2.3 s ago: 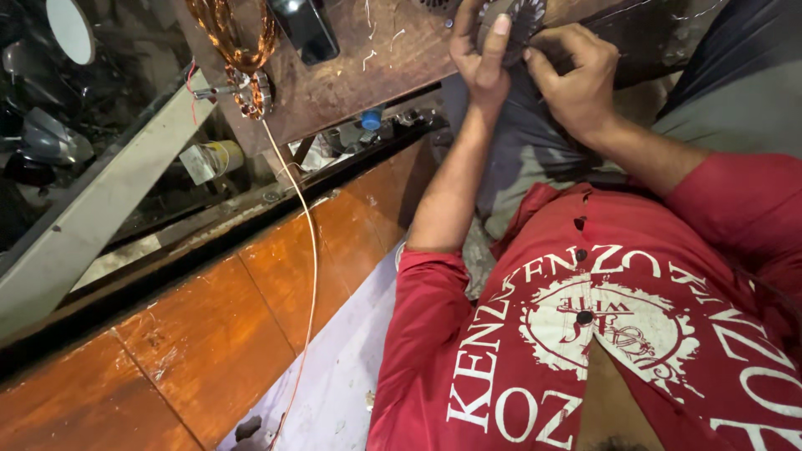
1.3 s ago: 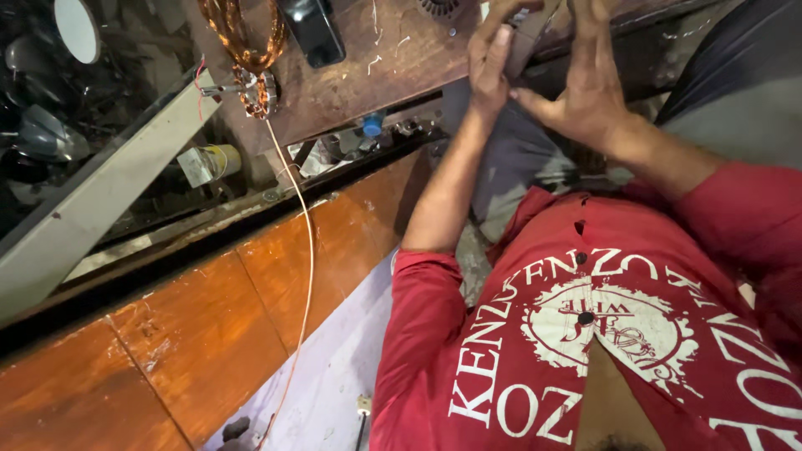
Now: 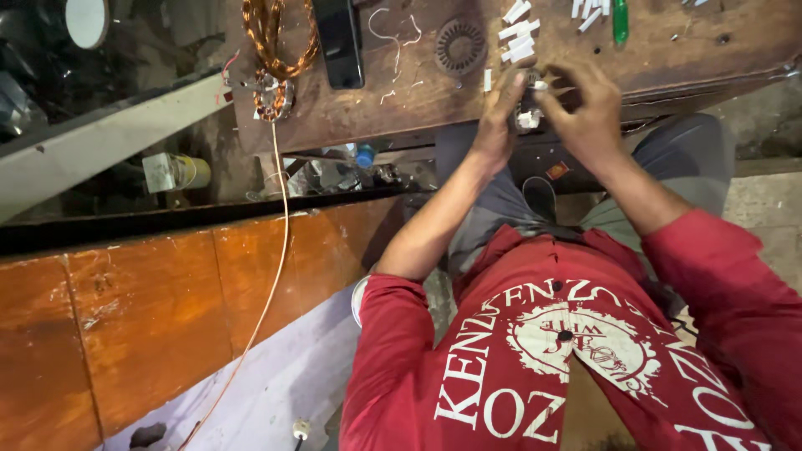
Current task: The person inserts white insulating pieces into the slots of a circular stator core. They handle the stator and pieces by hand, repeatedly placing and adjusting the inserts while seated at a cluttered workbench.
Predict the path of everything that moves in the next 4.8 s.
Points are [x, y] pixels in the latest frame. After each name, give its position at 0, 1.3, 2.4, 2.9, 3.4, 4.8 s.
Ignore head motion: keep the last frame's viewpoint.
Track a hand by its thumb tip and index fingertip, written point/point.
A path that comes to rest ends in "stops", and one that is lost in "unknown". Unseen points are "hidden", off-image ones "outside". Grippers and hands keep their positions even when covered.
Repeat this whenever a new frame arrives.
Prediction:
grey slotted stator core: [528, 100] [501, 82] [500, 85] [497, 80] [503, 83] [514, 86]
left hand: [515, 78]/[531, 60] [496, 81]/[497, 52] [498, 84]/[497, 57] [493, 82]/[495, 57] [495, 84]/[496, 55] [510, 78]/[515, 55]
right hand: [542, 97]/[550, 72] [515, 78]/[517, 68] [516, 85]/[521, 78] [593, 15]/outside [517, 82]/[523, 76] [536, 98]/[540, 83]

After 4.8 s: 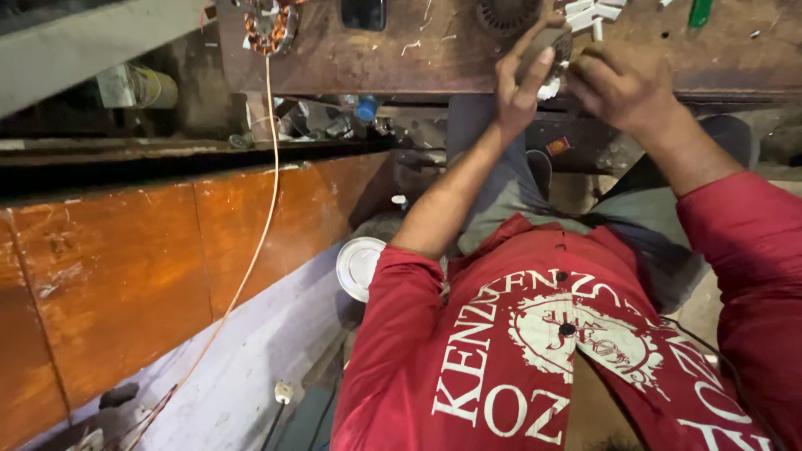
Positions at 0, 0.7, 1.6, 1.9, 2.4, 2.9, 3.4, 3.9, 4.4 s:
grey slotted stator core: [548, 60] [547, 56] [548, 57] [542, 56] [561, 69] [564, 65] [578, 61] [561, 72] [538, 50]
left hand: [546, 51]/[554, 23] [544, 46]/[553, 20] [544, 44]/[551, 35] [536, 42]/[549, 47] [551, 47]/[552, 1] [531, 72]/[546, 42] [535, 74]/[554, 42] [566, 4]/outside [538, 27]/[551, 17]
right hand: [572, 78]/[582, 62] [567, 80]/[577, 60] [565, 79]/[562, 67] [555, 94]/[547, 62] [535, 96]/[574, 24] [539, 104]/[587, 30] [554, 106]/[598, 25] [534, 106]/[591, 31] [540, 111]/[554, 76]

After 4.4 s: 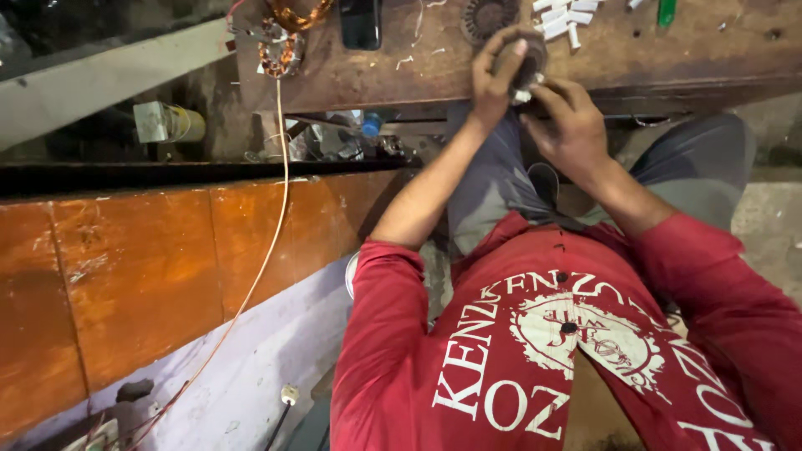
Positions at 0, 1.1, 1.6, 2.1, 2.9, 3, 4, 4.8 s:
grey slotted stator core: [521, 65] [519, 70] [520, 70] [524, 71] [517, 71] [513, 69] [509, 64] [752, 34]
left hand: [520, 45]/[532, 36] [505, 47]/[526, 39] [505, 49]/[522, 42] [512, 49]/[526, 48] [506, 46]/[522, 42] [503, 48]/[518, 38] [489, 56]/[510, 31] [455, 96]/[434, 73]
right hand: [525, 119]/[534, 85] [531, 112]/[525, 90] [568, 54]/[560, 51] [539, 97]/[514, 83] [579, 35]/[570, 15] [567, 55]/[563, 32] [526, 92]/[532, 74] [725, 89]/[739, 53]

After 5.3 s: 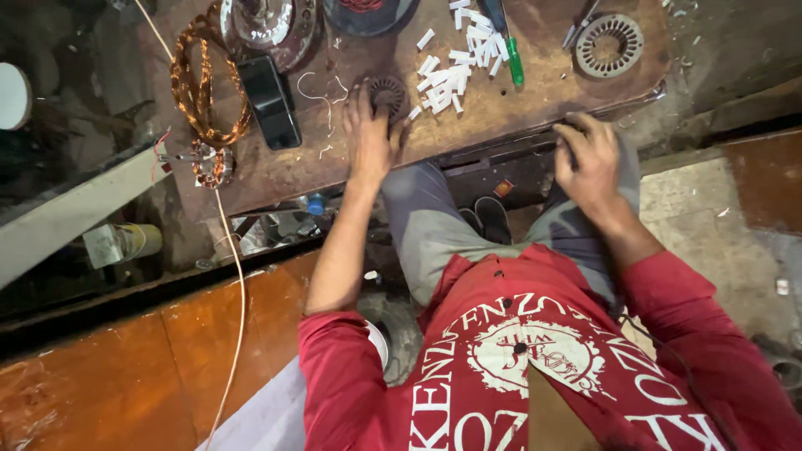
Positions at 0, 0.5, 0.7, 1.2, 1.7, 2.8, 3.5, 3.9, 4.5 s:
dark brown slotted stator core: [385, 98] [355, 71] [369, 98] [392, 136] [405, 121] [429, 123] [440, 116] [436, 120] [417, 124]
white insulating piece: [414, 114] [414, 114] [414, 114] [414, 122] [400, 148] hidden [394, 148] hidden hidden
left hand: [408, 123]/[388, 102] [352, 65]/[365, 75] [349, 90]/[365, 84] [388, 127]/[390, 110] [398, 113]/[406, 110] [425, 112]/[432, 115] [429, 107]/[436, 112] [426, 112]/[434, 114] [409, 119]/[418, 121]
right hand: [563, 143]/[559, 127] [529, 165]/[525, 150] [485, 169]/[471, 150] [438, 116]/[430, 104] [433, 136]/[426, 127] [444, 122]/[443, 121] [434, 130]/[424, 127] [439, 127]/[425, 124] [453, 108]/[434, 98]

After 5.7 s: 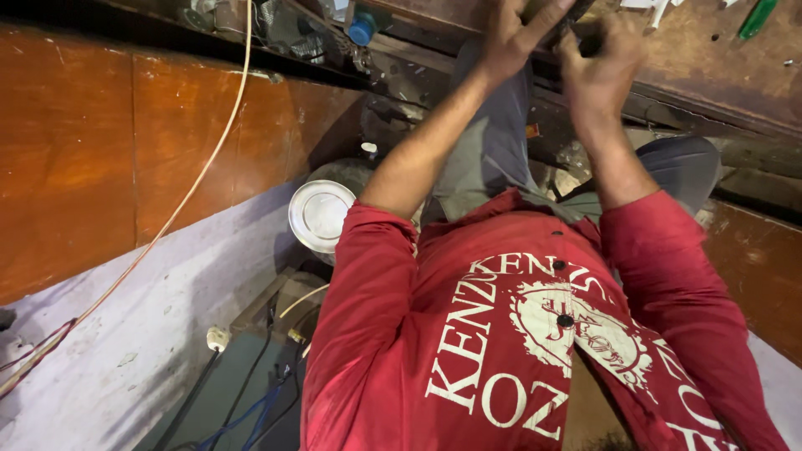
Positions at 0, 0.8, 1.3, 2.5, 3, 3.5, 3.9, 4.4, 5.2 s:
dark brown slotted stator core: [564, 15] [570, 14] [564, 14] hidden [569, 19] [584, 26] [562, 20] [595, 41] [620, 41]
right hand: [567, 33]/[580, 27] [582, 43]/[578, 36] [577, 41]/[578, 33] [581, 35]/[590, 21] [585, 45]/[598, 24] [594, 45]/[613, 20] [587, 33]/[589, 32] [611, 46]/[609, 48] [647, 101]/[669, 27]

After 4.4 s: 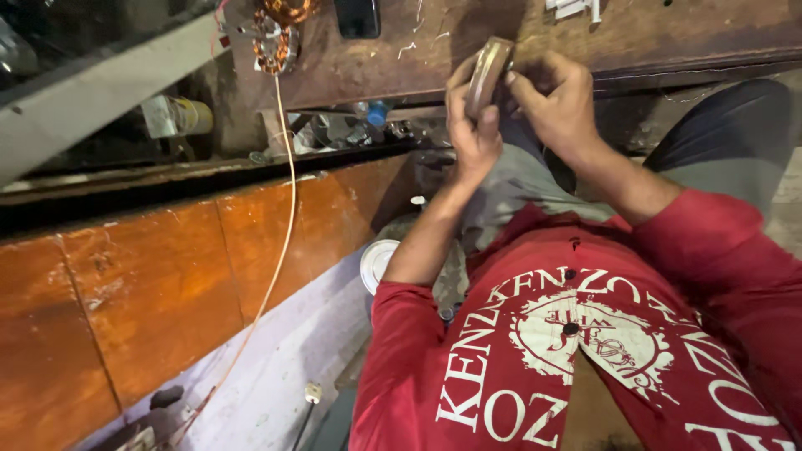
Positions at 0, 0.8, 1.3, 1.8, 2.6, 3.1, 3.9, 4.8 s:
dark brown slotted stator core: [489, 79] [494, 78] [545, 106] [533, 116] [529, 109] [521, 68] [502, 41] [513, 49]
white insulating piece: hidden [520, 70] [524, 79] [516, 92] [511, 83] hidden hidden hidden
left hand: [493, 110]/[483, 79] [484, 107]/[484, 70] [515, 106]/[502, 79] [505, 108]/[498, 91] [504, 90]/[494, 66] [506, 67]/[517, 51] [487, 35]/[496, 34] [507, 40]/[512, 49]
right hand: [510, 74]/[513, 74] [534, 115]/[535, 48] [548, 168]/[560, 62] [532, 181]/[554, 69] [531, 159]/[540, 69] [562, 68]/[553, 47] [609, 17]/[611, 16] [521, 65]/[517, 56]

